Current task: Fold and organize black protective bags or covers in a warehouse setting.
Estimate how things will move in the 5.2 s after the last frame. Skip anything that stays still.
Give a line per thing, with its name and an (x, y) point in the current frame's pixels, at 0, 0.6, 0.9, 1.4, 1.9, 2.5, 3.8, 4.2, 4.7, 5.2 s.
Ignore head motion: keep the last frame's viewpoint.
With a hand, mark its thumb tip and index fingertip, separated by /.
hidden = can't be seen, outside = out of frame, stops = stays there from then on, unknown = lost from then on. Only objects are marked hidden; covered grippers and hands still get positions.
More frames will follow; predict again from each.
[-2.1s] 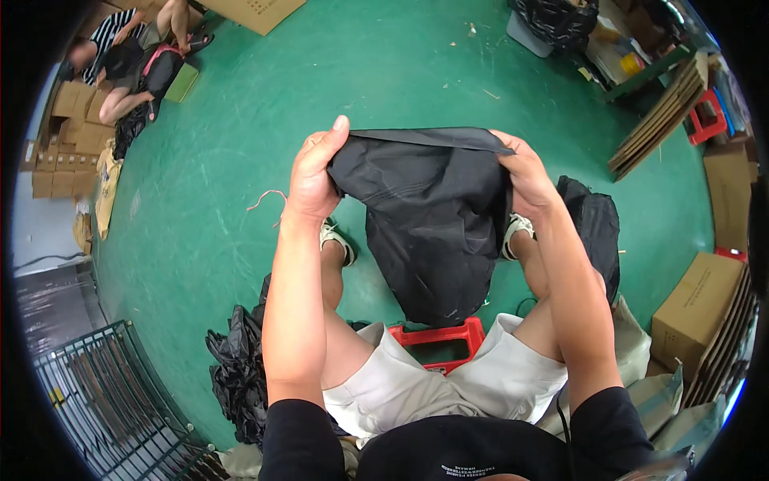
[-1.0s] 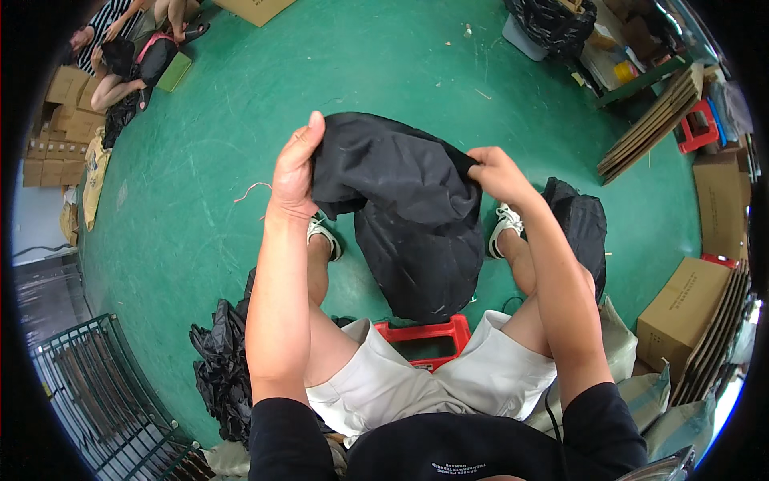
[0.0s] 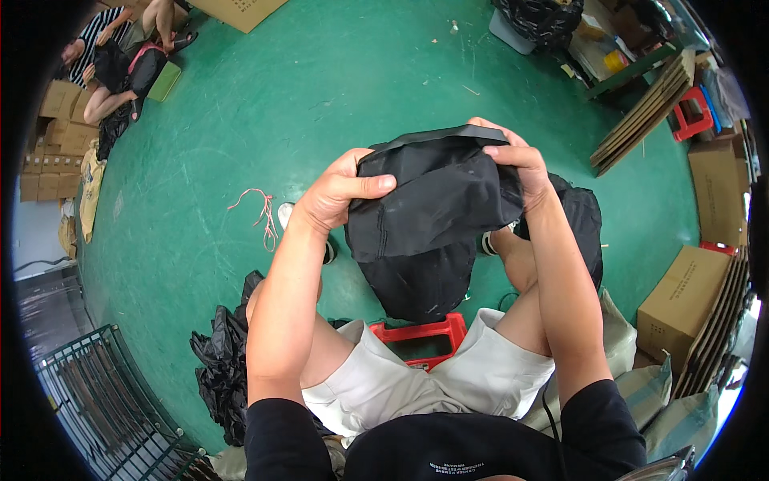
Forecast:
black fabric cover: (433, 192) (416, 190) (429, 184) (420, 161) (426, 147) (428, 145) (407, 128) (384, 79) (402, 187) (407, 211)
left hand: (389, 175)/(408, 170) (346, 130)/(382, 146) (356, 128)/(397, 148) (304, 111)/(350, 99) (312, 118)/(356, 104) (361, 158)/(377, 143) (308, 105)/(328, 104) (285, 74)/(307, 62) (354, 200)/(351, 208) (362, 245)/(356, 249)
right hand: (493, 156)/(470, 134) (486, 147)/(466, 142) (497, 120)/(465, 136) (615, 187)/(492, 128) (513, 135)/(472, 110) (494, 130)/(464, 121) (480, 87)/(471, 85) (476, 50)/(466, 39) (448, 183)/(445, 192) (457, 229)/(468, 228)

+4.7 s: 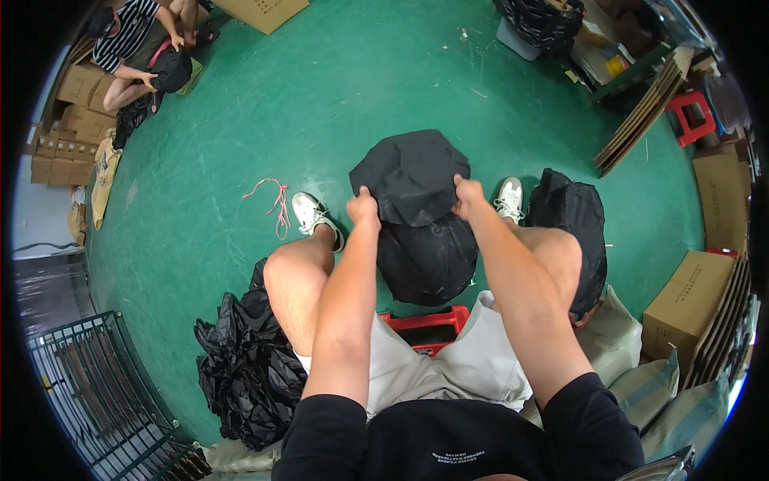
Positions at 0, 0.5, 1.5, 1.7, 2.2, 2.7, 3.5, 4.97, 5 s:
black fabric cover: (411, 177) (415, 199) (418, 208) (412, 212) (424, 207) stops
black fabric cover: hidden hidden hidden hidden hidden (288, 365) (236, 360) (442, 216) (431, 218)
left hand: (364, 187)/(360, 196) (371, 231)/(365, 236) (406, 260)/(401, 272) (402, 265)/(400, 279) (337, 301)/(343, 298) (305, 374)/(301, 379) (227, 359)/(235, 364) (370, 205)/(376, 186) (363, 207)/(369, 186)
right hand: (455, 173)/(452, 182) (463, 217)/(474, 218) (466, 240)/(470, 246) (472, 222)/(482, 228) (557, 200)/(562, 207) (573, 184)/(573, 188) (538, 188)/(540, 190) (487, 182)/(456, 180) (491, 172)/(455, 173)

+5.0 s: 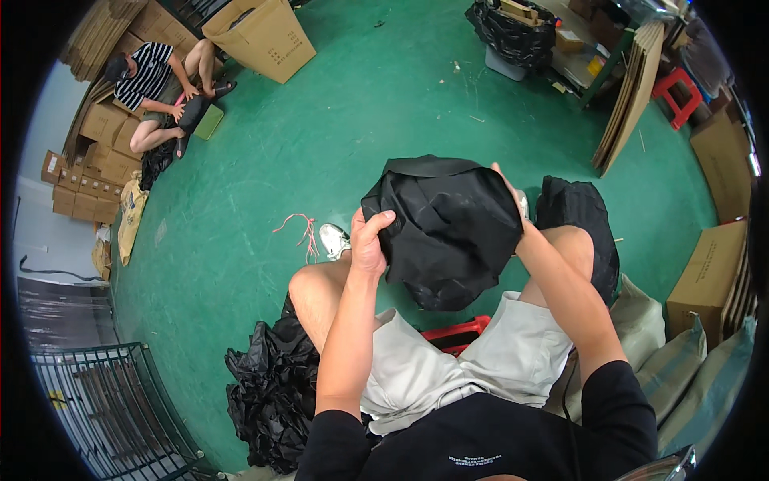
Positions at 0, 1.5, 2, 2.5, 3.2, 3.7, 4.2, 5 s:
black fabric cover: (445, 219) (424, 236) (460, 232) (455, 236) (445, 207) (455, 210) (459, 203) (431, 202)
left hand: (389, 212)/(393, 196) (336, 216)/(376, 212) (431, 243)/(433, 221) (378, 219)/(412, 208) (373, 216)/(372, 180) (401, 224)/(402, 200) (396, 212)/(413, 204) (382, 176)/(401, 170)
right hand: (488, 176)/(461, 184) (494, 179)/(476, 180) (492, 175)/(475, 181) (515, 175)/(489, 181) (523, 163)/(492, 159) (524, 156)/(502, 151) (533, 146)/(511, 142) (463, 184)/(459, 178)

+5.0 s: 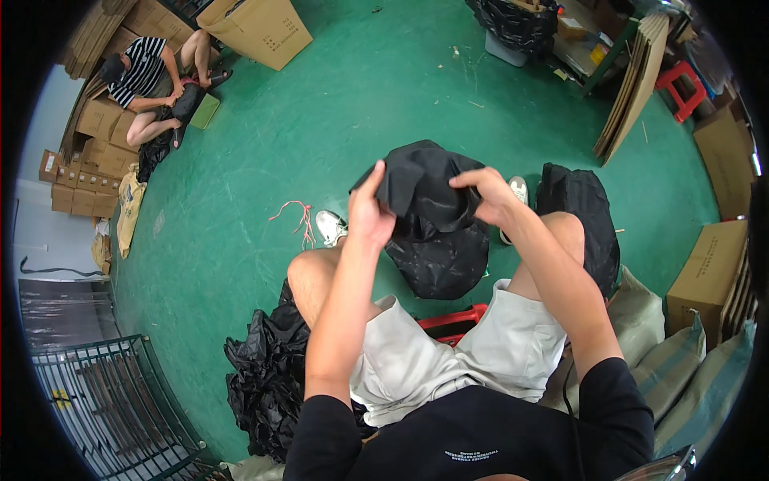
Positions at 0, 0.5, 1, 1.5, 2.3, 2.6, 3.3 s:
black fabric cover: (423, 190) (408, 118) (420, 196) (422, 210) (429, 212) (432, 225) (427, 219)
left hand: (373, 163)/(392, 157) (359, 115)/(369, 113) (391, 218)/(391, 229) (389, 242)/(387, 253) (399, 185)/(381, 175) (409, 145)/(405, 134) (414, 217)/(373, 203)
right hand: (456, 171)/(453, 165) (442, 105)/(443, 111) (454, 205)/(474, 205) (467, 232)/(467, 241) (466, 193)/(473, 178) (415, 151)/(414, 144) (447, 204)/(475, 189)

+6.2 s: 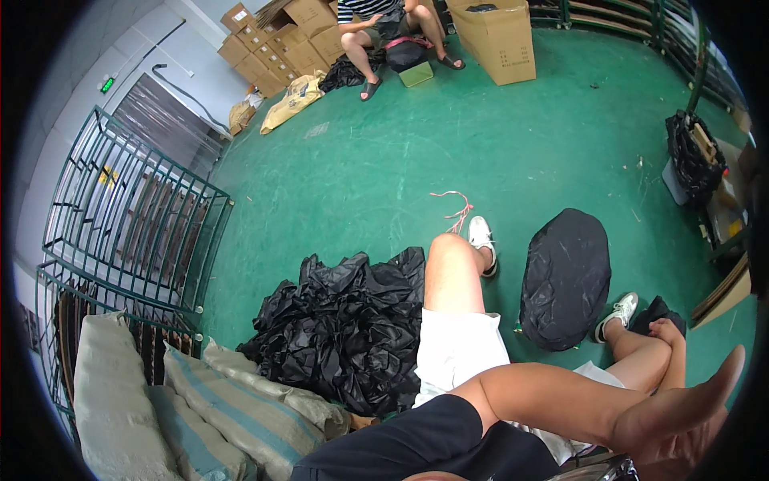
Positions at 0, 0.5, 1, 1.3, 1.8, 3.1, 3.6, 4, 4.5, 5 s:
black fabric cover: hidden hidden hidden hidden (361, 331) (605, 208) (603, 207) (595, 203) (609, 207) (610, 204)
right hand: (610, 365)/(612, 364) (620, 364)/(618, 364) (665, 351)/(661, 355) (661, 328)/(656, 344) (664, 322)/(663, 338) (640, 208)/(628, 203) (639, 218)/(656, 215) (600, 211)/(612, 187) (630, 201)/(618, 201) (628, 197)/(616, 193)

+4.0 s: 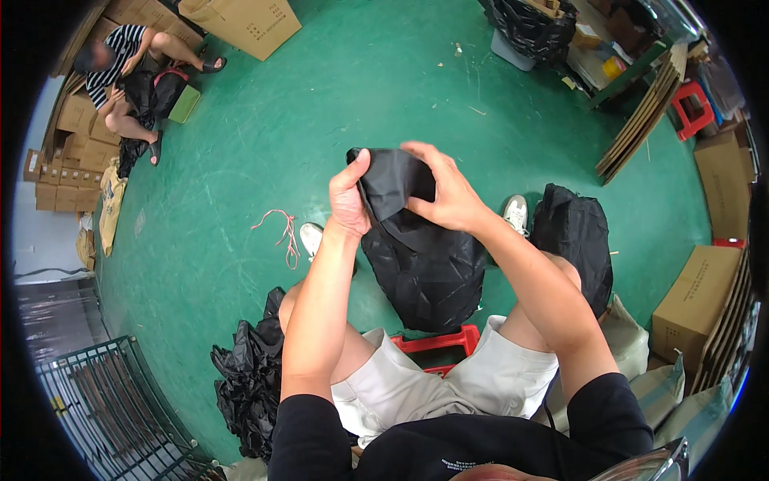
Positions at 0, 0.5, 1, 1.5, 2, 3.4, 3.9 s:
black fabric cover: (394, 190) (423, 165) (420, 171) (400, 191) (428, 188) (471, 159) (436, 153)
left hand: (359, 149)/(388, 153) (407, 179)/(371, 138) (363, 169)/(366, 143) (343, 168)/(367, 158) (356, 150)/(385, 147) (393, 171)/(412, 163) (338, 159)/(361, 136)
right hand: (408, 192)/(412, 147) (449, 143)/(433, 148) (443, 147)/(422, 149) (444, 179)/(433, 173) (499, 141)/(468, 138) (555, 138)/(521, 111) (540, 109)/(508, 105)

